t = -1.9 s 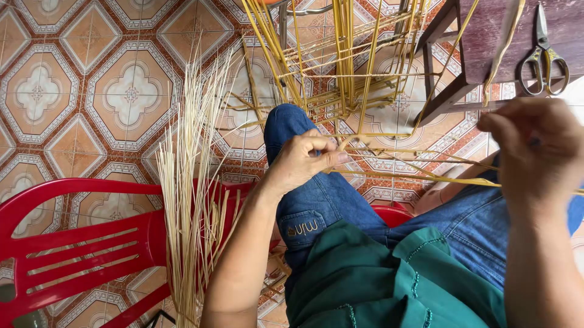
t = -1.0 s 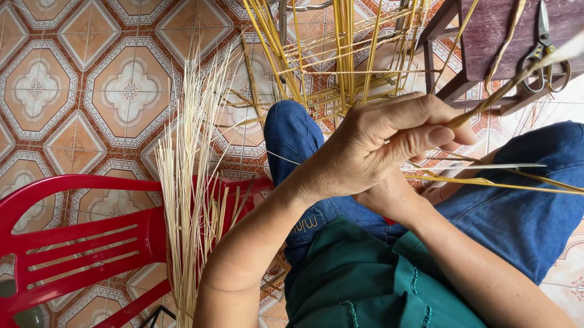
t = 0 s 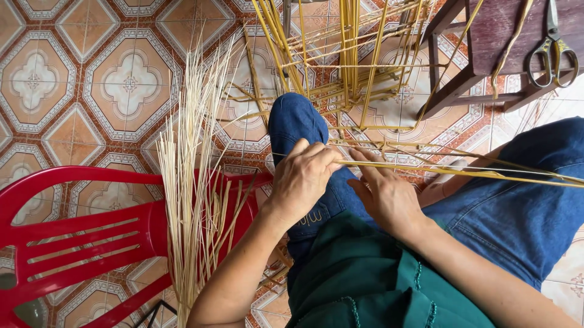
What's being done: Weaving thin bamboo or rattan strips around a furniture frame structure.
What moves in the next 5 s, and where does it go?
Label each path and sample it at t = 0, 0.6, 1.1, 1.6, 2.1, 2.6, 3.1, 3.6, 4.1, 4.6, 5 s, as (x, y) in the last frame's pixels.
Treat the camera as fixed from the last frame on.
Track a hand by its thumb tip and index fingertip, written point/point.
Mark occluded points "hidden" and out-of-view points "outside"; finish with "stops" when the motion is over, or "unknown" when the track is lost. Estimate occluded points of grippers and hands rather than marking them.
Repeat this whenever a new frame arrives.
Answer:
yellow wire frame: (438, 164) (405, 165) (442, 163) (446, 165) (445, 163) (421, 165) (444, 166) (443, 164) (436, 165) (430, 154) (416, 144)
flat tan weaving strip: (351, 159) (401, 119) (351, 166) (360, 178) (368, 187) (391, 126) (356, 174) (392, 183) (378, 139) (378, 168) (385, 170)
thin pale bamboo stick: (420, 166) (386, 165) (425, 166) (423, 169) (371, 134) (329, 121) (337, 118) (320, 121) (335, 113) (356, 105) (319, 96)
left hand: (338, 164)/(335, 162) (340, 160)/(334, 156) (342, 155)/(338, 156) (364, 164)/(363, 158) (353, 135)/(350, 139) (354, 159)/(344, 153) (352, 156)/(346, 153) (345, 150)/(339, 148) (368, 158)/(348, 148) (350, 131)/(349, 135) (328, 113)/(331, 113)
right hand: (352, 183)/(356, 158) (446, 120)/(400, 123) (358, 183)/(360, 145) (365, 191)/(367, 198) (384, 205)/(378, 213) (505, 113)/(445, 102) (365, 185)/(369, 179) (400, 183)/(387, 194) (410, 181)/(400, 181) (375, 179)/(369, 182) (397, 188)/(386, 190)

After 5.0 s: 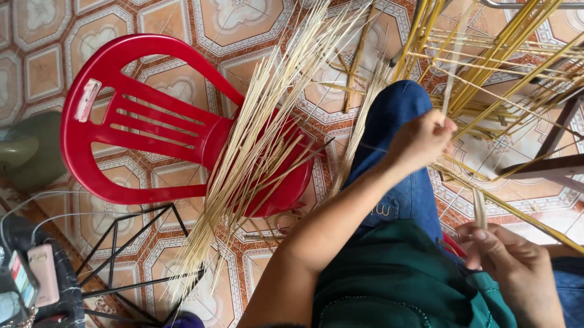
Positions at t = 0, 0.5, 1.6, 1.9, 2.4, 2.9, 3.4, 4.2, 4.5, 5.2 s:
yellow wire frame: (506, 202) (513, 211) (513, 211) (513, 211) (513, 211) (513, 211) (513, 211) (536, 236) (541, 232) (533, 230)
flat tan weaving strip: (480, 211) (473, 212) (471, 214) (466, 210) (464, 214) (462, 218) (449, 220) (516, 202) (503, 185) (456, 194)
thin pale bamboo stick: (445, 105) (446, 170) (446, 170) (446, 170) (446, 170) (446, 170) (446, 170) (514, 209) (506, 202) (498, 201)
thin pale bamboo stick: hidden (264, 135) (171, 111) (320, 125) (465, 163) (497, 161) (497, 137) (553, 207) (555, 198) (545, 200)
left hand: (450, 126)/(450, 128) (268, 135)/(271, 134) (171, 123)/(172, 118) (330, 129)/(341, 122) (461, 178)/(481, 167) (497, 168)/(501, 169) (482, 136)/(490, 131) (499, 190)/(520, 184) (483, 167)/(491, 162) (465, 177)/(471, 173)
right hand: (485, 234)/(467, 230) (471, 231)/(455, 233) (466, 234)/(447, 230) (461, 234)/(445, 230) (463, 242)/(449, 232) (457, 244)/(448, 234) (449, 244)/(443, 232) (531, 241)/(530, 219) (482, 225)/(486, 209) (459, 205)/(456, 201)

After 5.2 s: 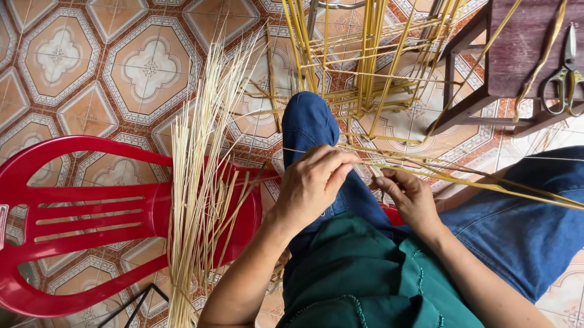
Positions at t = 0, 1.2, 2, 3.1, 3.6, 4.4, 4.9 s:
flat tan weaving strip: (376, 173) (443, 178) (393, 150) (421, 124) (388, 167) (398, 189) (406, 193)
thin pale bamboo stick: (411, 164) (427, 171) (445, 174) (450, 165) (451, 170) (456, 166) (425, 99)
thin pale bamboo stick: (411, 159) (444, 129) (425, 101) (447, 142) (447, 149) (457, 147) (467, 152)
left hand: (350, 164)/(352, 159) (378, 163)/(380, 159) (383, 156)/(381, 138) (391, 155)/(381, 161) (397, 157)/(381, 171) (421, 164)/(417, 163) (404, 122)/(400, 127)
right hand: (381, 181)/(379, 178) (448, 174)/(416, 161) (396, 171)/(396, 142) (533, 166)/(481, 160) (395, 175)/(389, 155) (406, 204)/(402, 212) (415, 206)/(411, 214)

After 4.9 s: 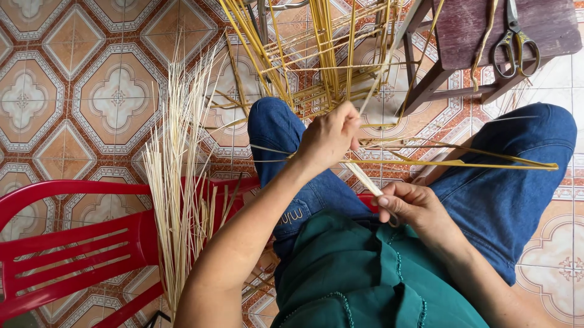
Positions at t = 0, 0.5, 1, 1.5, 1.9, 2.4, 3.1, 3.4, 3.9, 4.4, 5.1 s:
yellow wire frame: (420, 157) (419, 158) (418, 151) (408, 136) (408, 134) (411, 131) (406, 132) (401, 134) (405, 134) (401, 139) (389, 144)
flat tan weaving strip: (372, 187) (381, 185) (387, 177) (395, 128) (381, 120) (383, 151) (393, 150) (396, 111) (377, 132) (368, 164) (393, 165)
thin pale bamboo stick: (374, 91) (400, 148) (386, 132) (377, 111) (376, 125) (385, 123) (378, 115) (383, 121) (391, 131) (355, 139) (313, 149)
thin pale bamboo stick: (397, 148) (397, 148) (378, 146) (374, 126) (373, 128) (388, 124) (379, 129) (376, 125) (373, 118) (319, 119) (267, 120)
left hand: (358, 118)/(355, 123) (352, 124)/(395, 108) (352, 148)/(360, 153) (353, 146)/(339, 141) (354, 136)/(350, 138) (353, 148)/(354, 139) (341, 135)/(350, 134) (361, 139)/(349, 134) (364, 136)/(357, 138) (357, 131)/(330, 147) (311, 141)/(301, 149)
right hand: (382, 199)/(380, 207) (396, 195)/(383, 197) (404, 186)/(389, 187) (411, 124)/(381, 124) (447, 134)/(407, 141) (393, 160)/(384, 151) (405, 151)/(398, 155) (412, 106)/(385, 110) (392, 164)/(383, 161) (376, 175)/(374, 174) (411, 180)/(403, 177)

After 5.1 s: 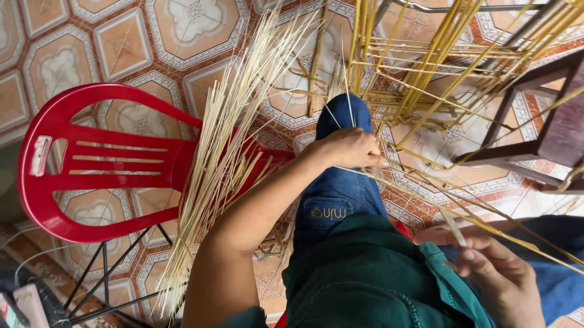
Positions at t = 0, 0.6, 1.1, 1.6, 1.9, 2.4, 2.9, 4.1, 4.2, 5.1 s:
yellow wire frame: (461, 208) (461, 203) (461, 203) (461, 203) (461, 203) (461, 203) (461, 203) (475, 213) (475, 214) (470, 214)
flat tan weaving strip: (454, 230) (461, 229) (454, 223) (447, 224) (446, 224) (445, 225) (436, 226) (446, 228) (470, 239) (442, 223)
thin pale bamboo stick: (351, 123) (386, 171) (386, 171) (386, 171) (386, 171) (386, 171) (386, 171) (386, 171) (386, 171) hidden
thin pale bamboo stick: hidden (224, 143) (212, 151) (148, 118) (129, 146) (61, 82) (178, 37) (407, 185) (408, 185) (412, 187)
left hand: (387, 166)/(370, 168) (233, 139)/(234, 140) (219, 145)/(220, 146) (158, 117)/(159, 116) (137, 108)/(140, 110) (31, 74)/(27, 62) (154, 44)/(156, 25) (433, 201)/(447, 196) (438, 206)/(451, 198) (447, 203)/(441, 200)
right hand: (467, 255)/(458, 246) (478, 254)/(468, 241) (469, 249)/(459, 237) (463, 251)/(453, 239) (459, 250)/(451, 238) (456, 253)/(447, 241) (447, 254)/(439, 244) (467, 250)/(451, 240) (484, 249)/(460, 233) (474, 252)/(452, 237)

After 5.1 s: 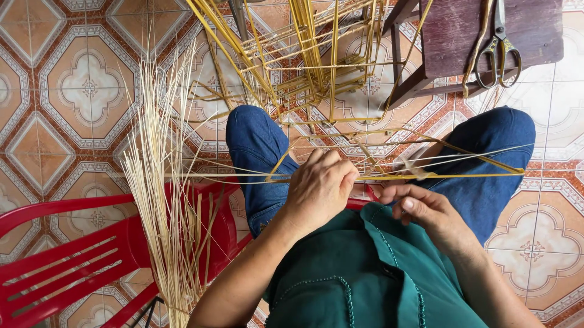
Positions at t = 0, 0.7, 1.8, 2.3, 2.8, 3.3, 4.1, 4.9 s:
yellow wire frame: (394, 164) (392, 161) (392, 163) (392, 159) (391, 159) (391, 157) (384, 157) (385, 158)
flat tan weaving strip: (372, 187) (367, 187) (371, 183) (364, 180) (373, 187) (386, 190) (379, 152) (378, 150)
thin pale bamboo stick: (319, 175) (306, 170) (319, 171) (325, 168) stops
left hand: (355, 174)/(349, 174) (342, 179)/(343, 174) (364, 181)/(356, 177) (362, 174)/(353, 174) (390, 163)/(386, 161) (363, 140)/(360, 141) (359, 152)/(343, 112) (363, 172)/(356, 165)
right hand: (405, 200)/(388, 193) (377, 205)/(377, 197) (379, 200)/(377, 182) (368, 196)/(368, 186) (383, 209)/(387, 199) (404, 218)/(407, 205) (389, 140)/(394, 136) (384, 141)/(386, 137)

